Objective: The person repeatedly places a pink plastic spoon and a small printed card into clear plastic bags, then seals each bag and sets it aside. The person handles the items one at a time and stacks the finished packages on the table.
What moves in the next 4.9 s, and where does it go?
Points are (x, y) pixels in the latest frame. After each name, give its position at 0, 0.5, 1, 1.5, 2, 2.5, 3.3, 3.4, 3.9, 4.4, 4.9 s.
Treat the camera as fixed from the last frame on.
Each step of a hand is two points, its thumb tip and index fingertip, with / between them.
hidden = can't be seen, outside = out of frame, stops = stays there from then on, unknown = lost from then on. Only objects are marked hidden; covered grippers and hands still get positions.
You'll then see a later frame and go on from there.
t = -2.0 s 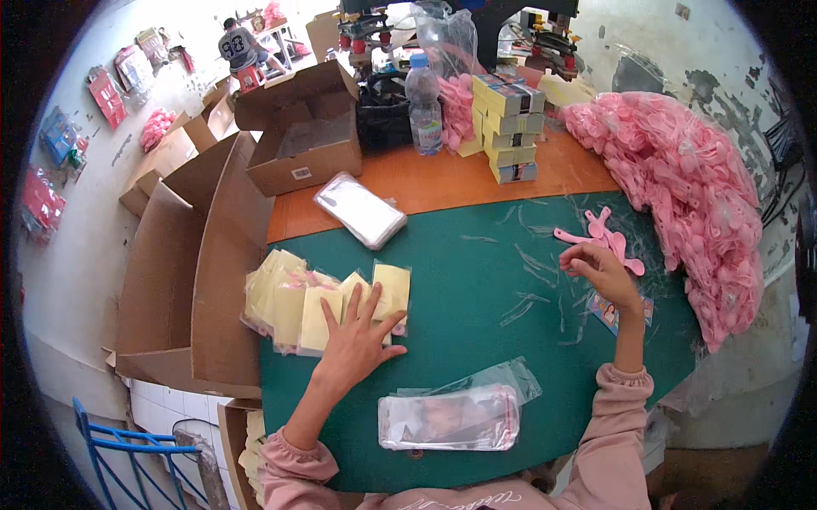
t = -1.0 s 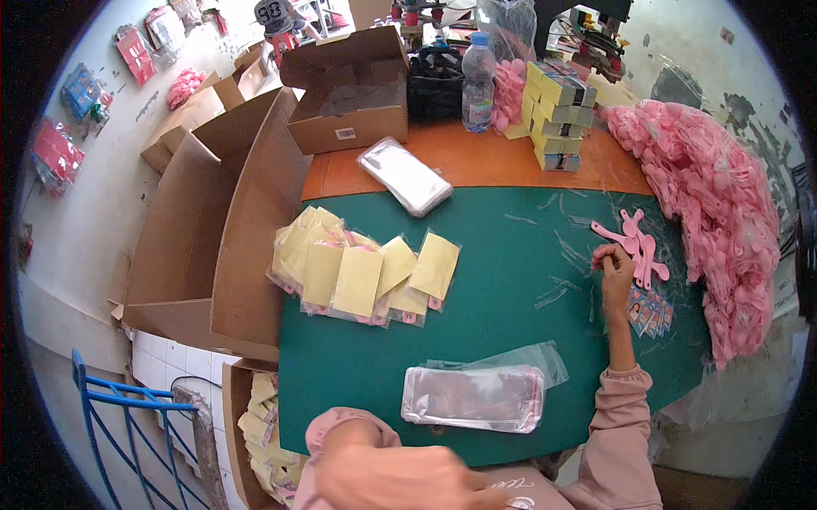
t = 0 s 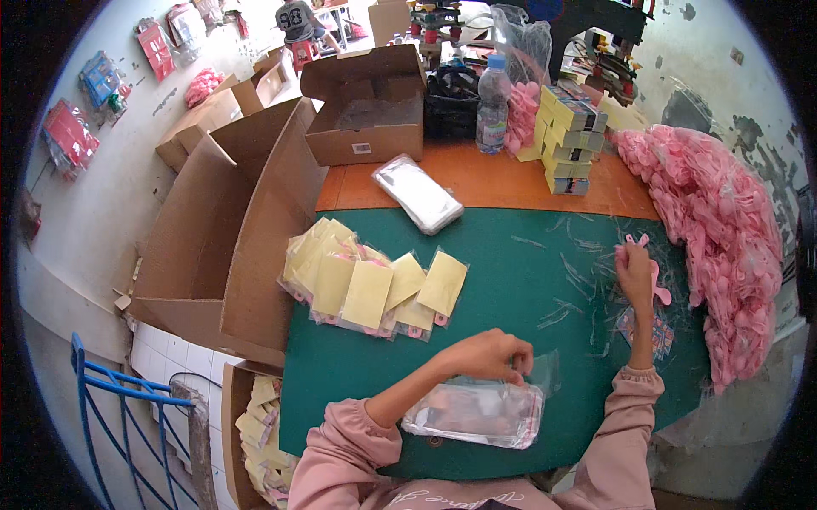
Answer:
clear plastic bag: (517, 379) (488, 325) (490, 324) (484, 326) (484, 327) (482, 329) (492, 313) (493, 314) (493, 316) (489, 326) (495, 334)
pink plastic spoon: (622, 252) (551, 278) (545, 276) (541, 277) (537, 280) (515, 297) (469, 328) (469, 329) (470, 332) (472, 334) (470, 343)
printed card with yellow back: hidden hidden hidden hidden hidden hidden (636, 330) (637, 331) (634, 332) (563, 289) (530, 321)
left hand: (519, 381)/(520, 367) (509, 312)/(513, 305) (502, 299)/(504, 302) (506, 295)/(506, 302) (507, 294)/(511, 300) (508, 290)/(517, 304) (503, 276)/(515, 295) (504, 280)/(514, 298) (506, 288)/(514, 304) (512, 299)/(518, 306) (518, 310)/(515, 321)
right hand: (616, 255)/(617, 249) (575, 257)/(572, 251) (570, 256)/(562, 255) (570, 256)/(580, 252) (565, 258)/(577, 257) (548, 266)/(553, 271) (643, 339)/(652, 324) (647, 340)/(658, 325) (645, 335)/(653, 328) (591, 281)/(585, 270) (548, 300)/(545, 286)

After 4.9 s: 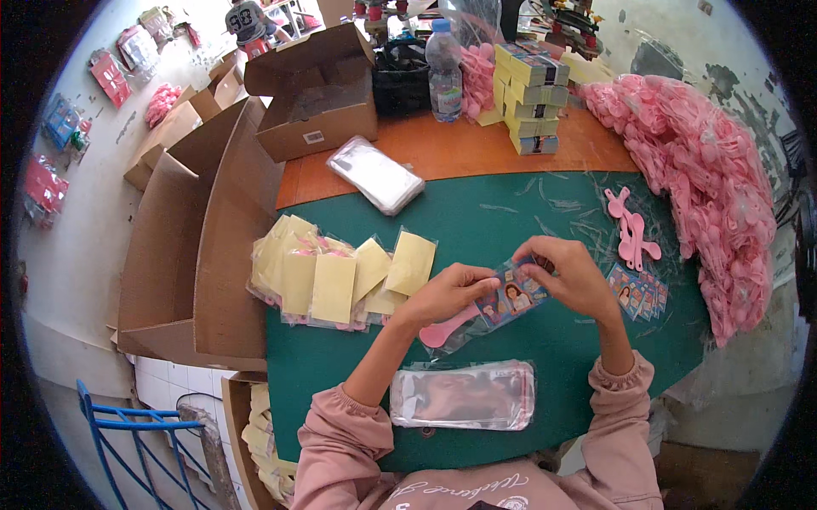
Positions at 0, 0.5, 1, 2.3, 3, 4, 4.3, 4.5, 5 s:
clear plastic bag: (475, 312) (481, 310) (488, 314) (510, 298) (487, 279) (496, 270) (496, 272) (495, 272) (490, 268)
pink plastic spoon: (449, 325) (450, 325) (463, 326) (503, 308) (501, 287) (510, 283) (506, 285) (504, 286) (498, 290)
printed card with yellow back: (512, 293) (498, 302) (498, 310) (500, 292) (483, 254) (493, 252) stops
left hand: (498, 282)/(498, 294) (501, 280)/(505, 289) (506, 288)/(515, 268) (488, 300)/(488, 281) (479, 293)/(486, 281) (477, 312)/(475, 285) (478, 311)/(477, 285) (479, 312)/(477, 283) (468, 299)/(471, 288)
right hand: (529, 269)/(524, 254) (535, 269)/(535, 261) (531, 287)/(536, 275) (528, 284)/(535, 279) (502, 282)/(505, 253) (491, 331)/(494, 321) (487, 331)/(491, 324) (485, 330)/(489, 323) (538, 283)/(541, 282)

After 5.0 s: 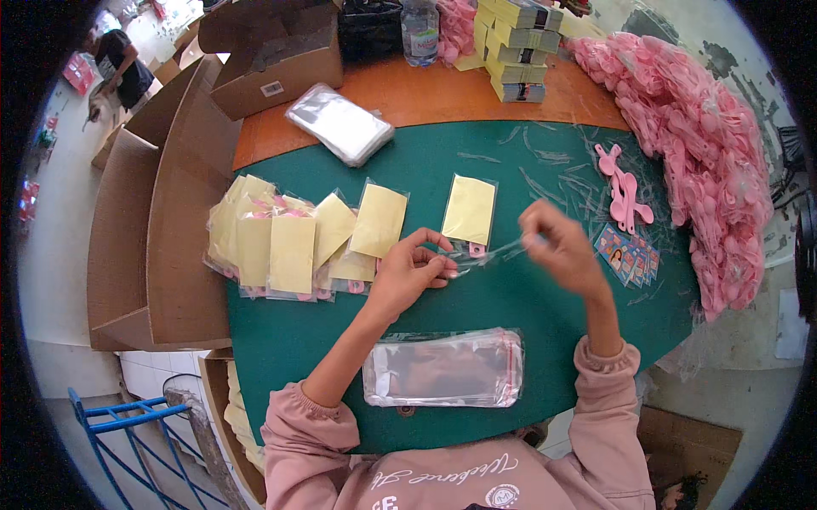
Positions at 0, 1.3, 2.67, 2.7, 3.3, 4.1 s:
clear plastic bag: (467, 224) (471, 219) (459, 226) (459, 226) (355, 231) (334, 235)
pink plastic spoon: (476, 249) (486, 239) (477, 258) (477, 258) (349, 274) (326, 278)
printed card with yellow back: (468, 210) (471, 206) (458, 218) (458, 218) (356, 225) (336, 231)
left hand: (442, 259)/(446, 247) (446, 247)/(453, 236) (445, 254)/(435, 246) (445, 255)/(435, 246) (322, 254)/(330, 226) (475, 349)/(473, 328)
right hand: (523, 243)/(526, 241) (494, 262)/(499, 237) (486, 248)/(490, 242) (485, 249)/(489, 241) (595, 268)/(581, 261) (635, 200)/(642, 194)

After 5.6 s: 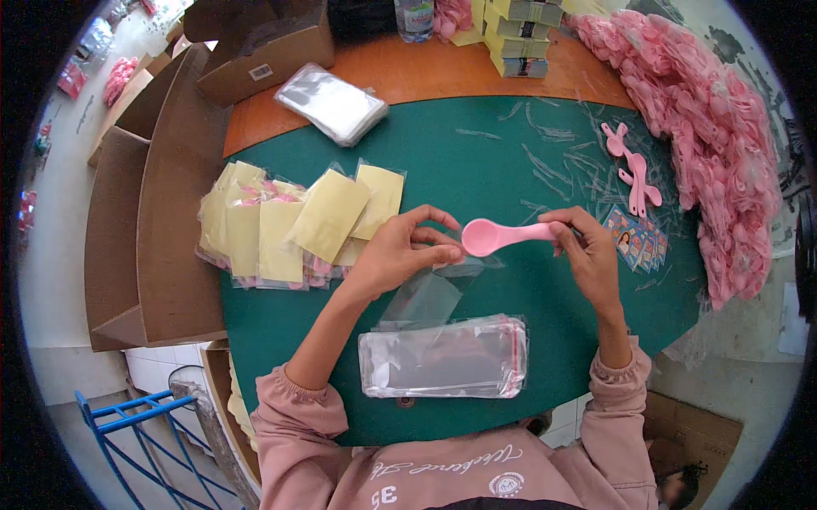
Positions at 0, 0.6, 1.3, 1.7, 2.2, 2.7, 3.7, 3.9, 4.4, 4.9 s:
clear plastic bag: (431, 292) (436, 286) (447, 258) (451, 248) (457, 251) (457, 264) (462, 277) (463, 248) (459, 231) (463, 264)
pink plastic spoon: (508, 235) (502, 246) (454, 256) (418, 274) (426, 271) (435, 279) (440, 287) (435, 271) (434, 258) (444, 279)
printed card with yellow back: hidden hidden hidden hidden (630, 236) (546, 220) (498, 261) (487, 233) (478, 213) (478, 254)
left hand: (455, 252)/(453, 229) (460, 252)/(460, 230) (459, 229)/(475, 247) (449, 211)/(472, 231) (463, 223)/(480, 235) (473, 228)/(488, 239) (480, 237)/(481, 250) (475, 224)/(483, 231) (464, 202)/(473, 212) (481, 230)/(485, 208)
right hand: (553, 225)/(545, 220) (545, 226)/(538, 222) (530, 222)/(506, 214) (602, 226)/(593, 210) (652, 237)/(656, 234) (584, 195)/(575, 186) (509, 230)/(509, 218) (516, 228)/(517, 216) (645, 164)/(643, 154) (504, 234)/(492, 217)

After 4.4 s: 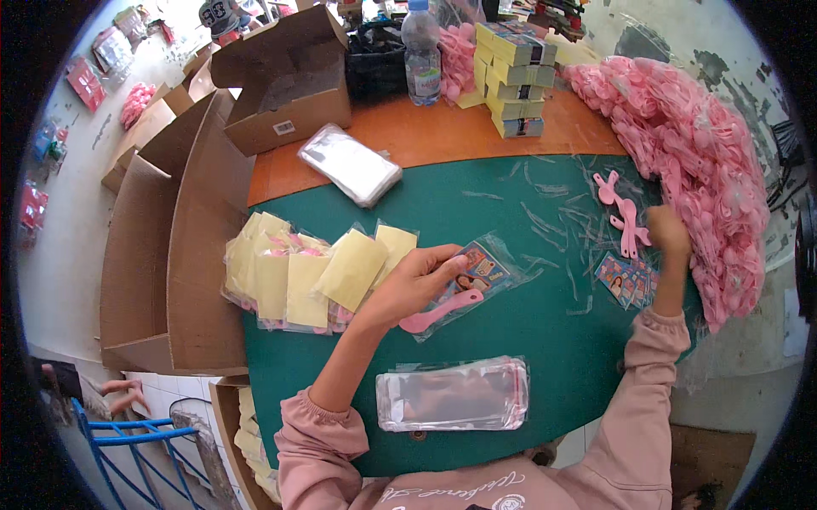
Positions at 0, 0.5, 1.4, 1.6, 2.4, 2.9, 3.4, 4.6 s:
clear plastic bag: (462, 286) (468, 313) (510, 234) (451, 242) (464, 239) (466, 249) stops
pink plastic spoon: (440, 310) (450, 327) (493, 233) (460, 253) (472, 258) (477, 260) (483, 253) (482, 271)
printed card with yellow back: (477, 269) (480, 304) (496, 226) (454, 218) (461, 218) (463, 224) (467, 223) (468, 237)
left hand: (466, 261)/(474, 269) (481, 284)/(484, 264) (438, 235)/(436, 224) (448, 253)/(447, 242) (448, 271)/(447, 255) (449, 278)/(437, 252) (450, 270)/(464, 265) (451, 269)/(445, 264)
right hand: (630, 208)/(628, 197) (500, 286)/(490, 272) (519, 245)/(524, 233) (486, 284)/(477, 254) (468, 298)/(466, 284) (553, 258)/(556, 250) (497, 272)/(499, 256) (495, 267)/(501, 265)

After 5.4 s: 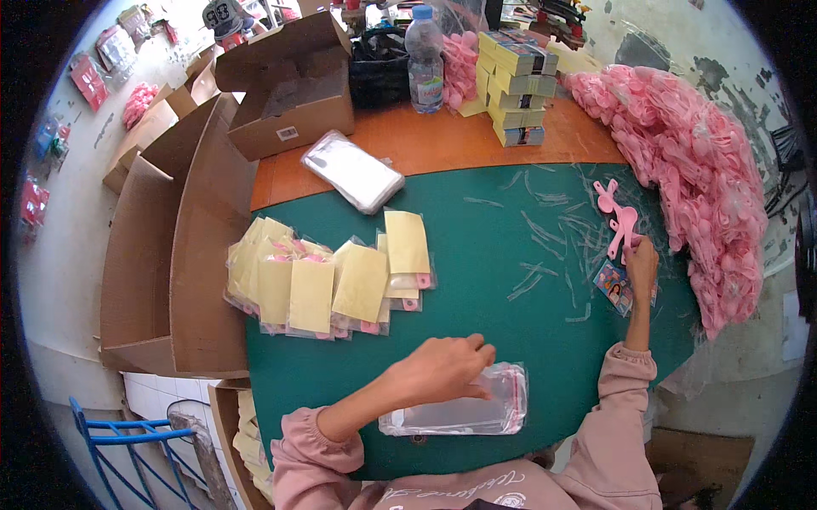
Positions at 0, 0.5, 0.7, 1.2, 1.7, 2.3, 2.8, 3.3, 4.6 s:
clear plastic bag: (456, 402) (454, 398) (456, 392) (456, 376) (463, 326) (464, 328) (488, 293) (461, 278) (463, 320)
pink plastic spoon: (628, 229) (613, 223) (587, 243) (530, 324) (531, 278) (503, 298) (472, 313) (442, 315) (448, 331)
printed card with yellow back: hidden hidden hidden hidden hidden hidden (619, 284) (616, 285) (521, 296)
left hand: (485, 380)/(480, 356) (483, 377)/(482, 364) (481, 371)/(484, 359) (478, 354)/(475, 351) (476, 309)/(474, 291) (480, 304)/(487, 308) (466, 282)/(497, 290) (446, 246)/(470, 255) (486, 284)/(493, 292)
right hand: (630, 244)/(634, 241) (640, 225)/(642, 217) (616, 233)/(614, 224) (552, 293)/(548, 286) (564, 259)/(564, 242) (534, 274)/(537, 263) (631, 206)/(626, 193) (626, 295)/(636, 277) (548, 276)/(542, 268)

